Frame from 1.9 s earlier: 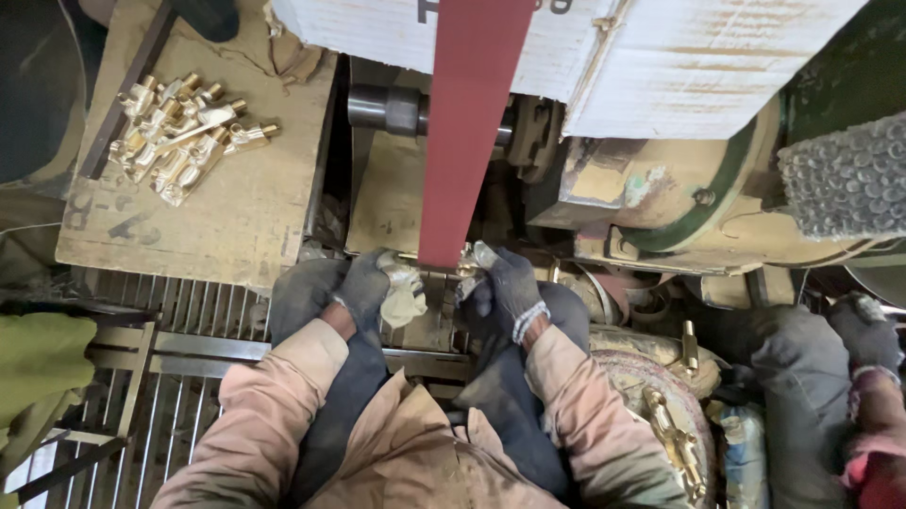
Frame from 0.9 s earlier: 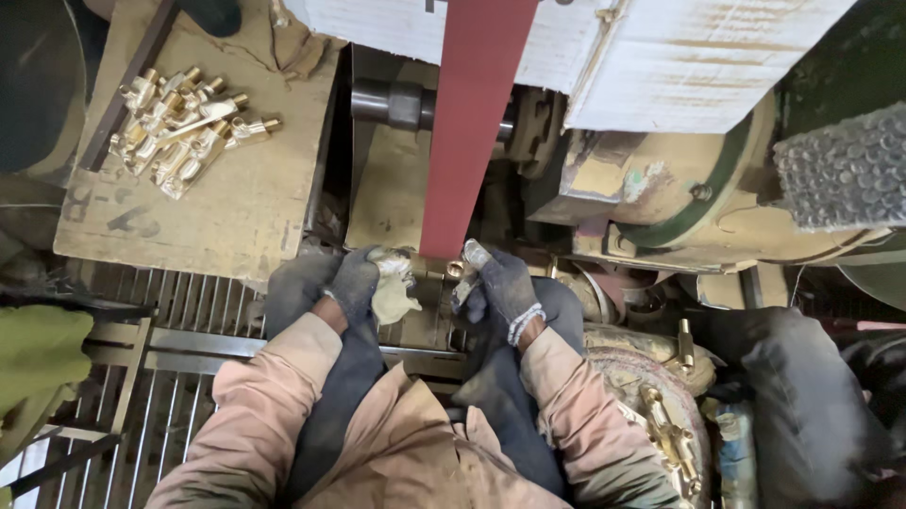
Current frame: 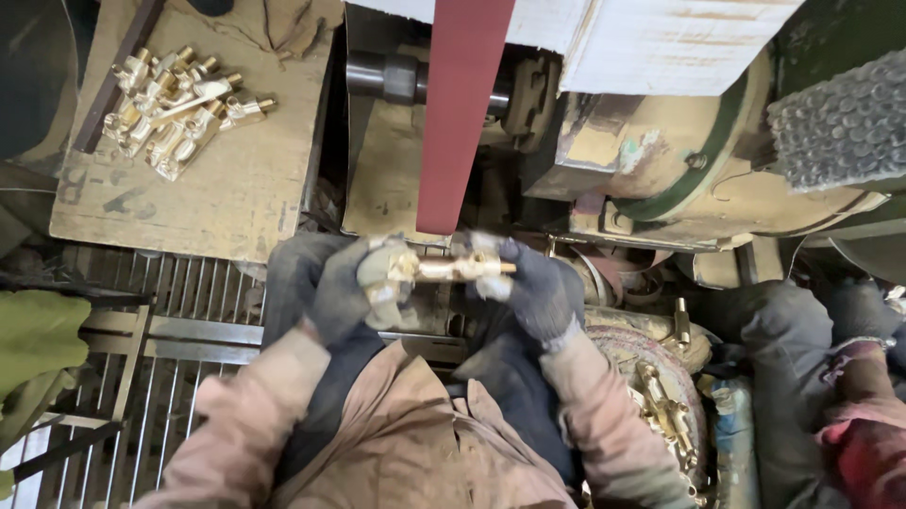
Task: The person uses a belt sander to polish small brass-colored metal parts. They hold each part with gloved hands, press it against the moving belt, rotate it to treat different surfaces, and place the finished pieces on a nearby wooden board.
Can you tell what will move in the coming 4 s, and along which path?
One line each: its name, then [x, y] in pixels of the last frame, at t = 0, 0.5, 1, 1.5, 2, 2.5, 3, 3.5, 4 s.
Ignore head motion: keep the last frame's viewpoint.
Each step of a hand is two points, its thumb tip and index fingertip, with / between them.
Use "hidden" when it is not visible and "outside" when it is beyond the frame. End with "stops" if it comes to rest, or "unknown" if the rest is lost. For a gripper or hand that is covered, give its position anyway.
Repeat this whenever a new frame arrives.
brass faucet body: [447, 269] [438, 240] [437, 243] [448, 314] [456, 335] [460, 254] [456, 247] [558, 301] [651, 387]
beige cloth rag: [382, 283] [396, 274] [389, 276] [386, 341] [387, 366] [406, 287] [410, 277] [410, 288] [410, 288]
left hand: [401, 280]/[403, 246] [412, 234]/[416, 217] [401, 237]/[408, 228] [404, 346]/[403, 299] [416, 376]/[410, 318] [424, 261]/[431, 243] [428, 241]/[435, 229] [425, 282]/[437, 265] [424, 282]/[433, 264]
right hand: [481, 283]/[477, 245] [473, 235]/[468, 227] [470, 219]/[465, 241] [494, 304]/[476, 279] [502, 329]/[482, 292] [499, 264]/[494, 237] [493, 248]/[487, 237] [602, 329]/[593, 308] [668, 396]/[677, 380]

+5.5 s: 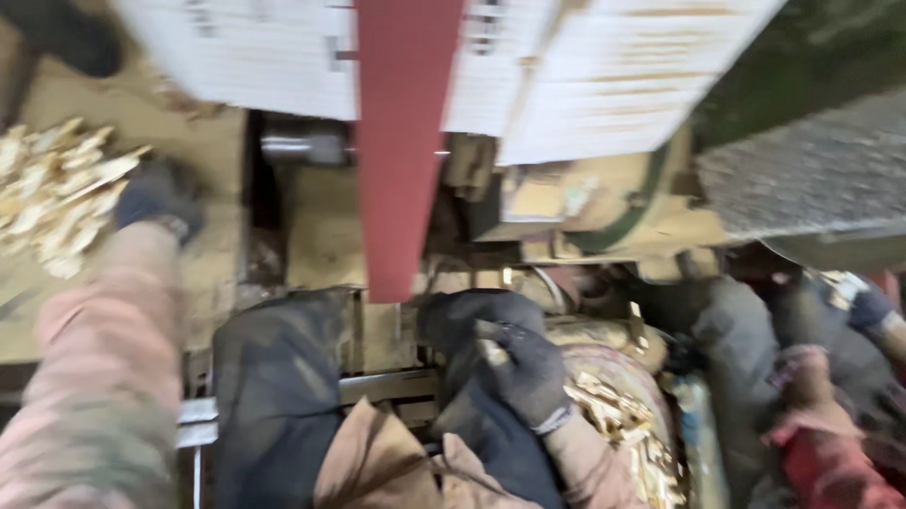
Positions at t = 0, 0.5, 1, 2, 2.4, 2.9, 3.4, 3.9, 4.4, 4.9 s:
brass faucet body: [96, 175] hidden hidden [27, 244] [38, 287] [355, 409] [433, 401] [432, 406] [424, 357] [406, 293]
beige cloth rag: hidden hidden hidden [35, 260] [48, 308] [272, 469] [343, 446] [364, 462] [357, 409] [361, 337]
right hand: [486, 343]/[484, 327] [490, 352]/[490, 337] [488, 347]/[489, 333] [479, 338]/[479, 321] [482, 341]/[481, 323] [416, 365]/[384, 403] [484, 401]/[464, 396] [471, 410]/[456, 380] [452, 369]/[456, 319] [431, 298]/[435, 266]

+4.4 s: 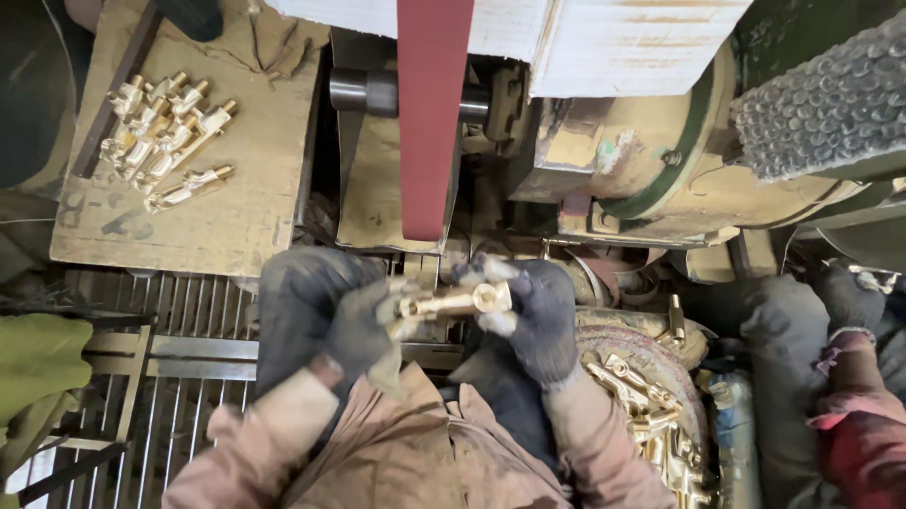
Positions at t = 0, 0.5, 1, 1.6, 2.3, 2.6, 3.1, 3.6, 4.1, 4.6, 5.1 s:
brass faucet body: [453, 301] [444, 249] [438, 246] [432, 245] [426, 252] [430, 296] [425, 326] [404, 244] stops
beige cloth rag: [389, 346] [400, 287] [402, 295] [401, 306] [391, 296] [368, 318] [364, 341] [359, 275] [369, 270] stops
left hand: [416, 322]/[424, 291] [432, 270]/[428, 242] [434, 275]/[433, 252] [432, 273]/[438, 265] [419, 262]/[430, 263] [388, 298]/[403, 285] [375, 342]/[390, 299] [374, 238]/[381, 214] [385, 224]/[389, 215] [383, 238]/[384, 212] [378, 232]/[383, 214]
right hand: [478, 312]/[485, 264] [466, 256]/[474, 226] [457, 238]/[463, 201] [442, 197]/[440, 189] [447, 205]/[439, 212] [472, 297]/[467, 267] [469, 351]/[465, 302] [447, 261]/[444, 236] [443, 231]/[436, 237] [448, 251]/[442, 236] [446, 256]/[440, 236]

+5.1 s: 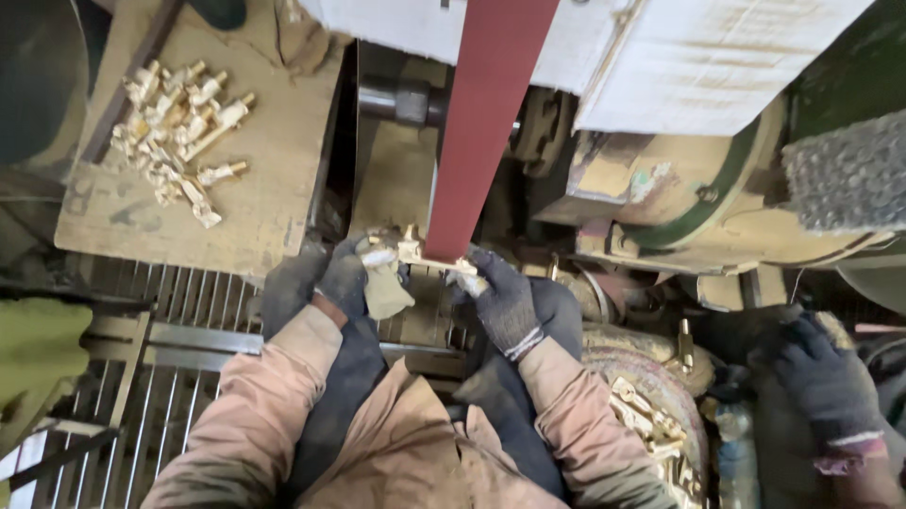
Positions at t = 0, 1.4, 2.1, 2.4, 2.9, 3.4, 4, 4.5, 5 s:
brass faucet body: [428, 259] [479, 365] [540, 381] [454, 380] [462, 316] [449, 265] [446, 260] [452, 262] [445, 259]
beige cloth rag: [384, 287] [442, 387] [316, 345] [408, 371] [395, 314] [395, 283] [404, 293] [401, 288] [401, 285]
left hand: [397, 245]/[402, 226] [452, 407]/[462, 367] [335, 340]/[299, 289] [418, 379]/[420, 318] [415, 329]/[415, 279] [419, 268]/[414, 241] [425, 265]/[412, 254] [413, 262]/[415, 245] [413, 254]/[418, 244]
right hand: [464, 273]/[459, 252] [513, 351]/[489, 335] [539, 386]/[514, 359] [465, 436]/[462, 370] [491, 339]/[499, 306] [478, 276]/[478, 247] [484, 242]/[476, 242] [484, 260]/[480, 245] [482, 252]/[473, 246]

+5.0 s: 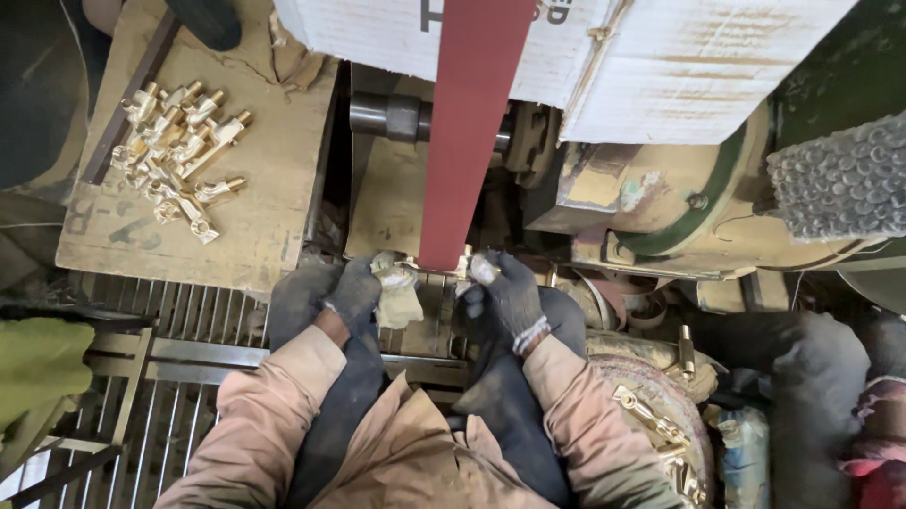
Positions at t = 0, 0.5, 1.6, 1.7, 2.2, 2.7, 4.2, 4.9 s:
brass faucet body: [440, 270] [441, 274] [449, 308] [448, 283] [441, 272] [457, 292] [447, 270] [483, 348]
beige cloth rag: [396, 297] [396, 297] [381, 325] [385, 306] [398, 301] [402, 314] [397, 304] [399, 322]
left hand: [408, 266]/[413, 256] [406, 263]/[411, 246] [404, 330]/[400, 287] [406, 299]/[405, 261] [405, 265]/[412, 251] [419, 287]/[424, 269] [410, 267]/[416, 254] [414, 309]/[425, 288]
right hand: [477, 263]/[468, 256] [471, 266]/[467, 267] [484, 319]/[478, 281] [478, 293]/[474, 259] [474, 262]/[469, 265] [485, 295]/[480, 276] [475, 268]/[469, 253] [500, 393]/[504, 349]

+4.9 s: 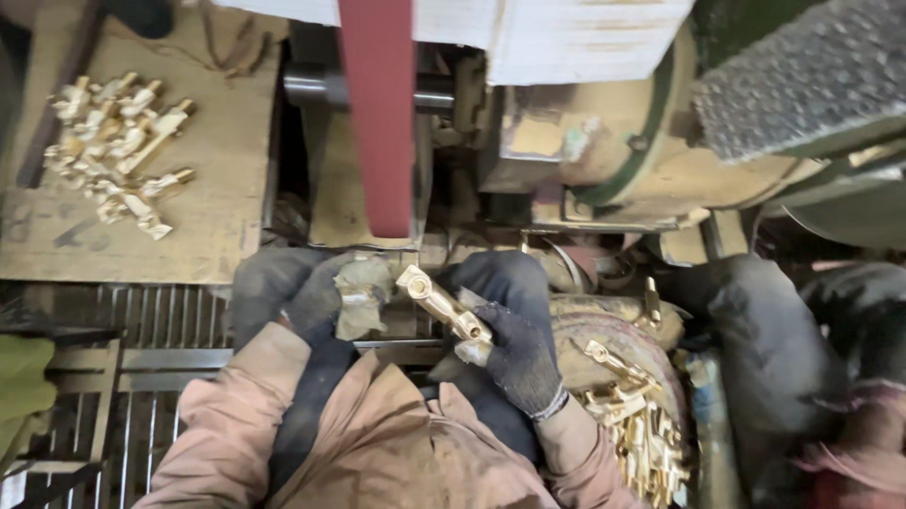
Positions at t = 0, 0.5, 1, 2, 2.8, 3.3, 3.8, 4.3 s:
brass faucet body: [446, 308] [607, 368] [614, 370] hidden hidden hidden hidden hidden
brass faucet body: [134, 206] [134, 206] [134, 206] [134, 206] [127, 195] [163, 279] [369, 311] [501, 283]
beige cloth rag: [362, 294] [369, 302] [370, 302] [212, 249] [108, 225] [160, 352] [297, 386] [252, 383]
left hand: [376, 279]/[386, 258] [385, 287]/[393, 273] [386, 297]/[395, 272] [163, 210]/[177, 189] [111, 199]/[97, 199] [137, 307]/[146, 289] [327, 395]/[312, 362] [266, 371]/[224, 329]
right hand: [465, 350]/[467, 307] [610, 390]/[625, 364] [637, 386]/[630, 373] [505, 314]/[501, 294] [426, 296]/[423, 283] [454, 282]/[444, 271] [360, 335]/[351, 322] [339, 383]/[330, 369]

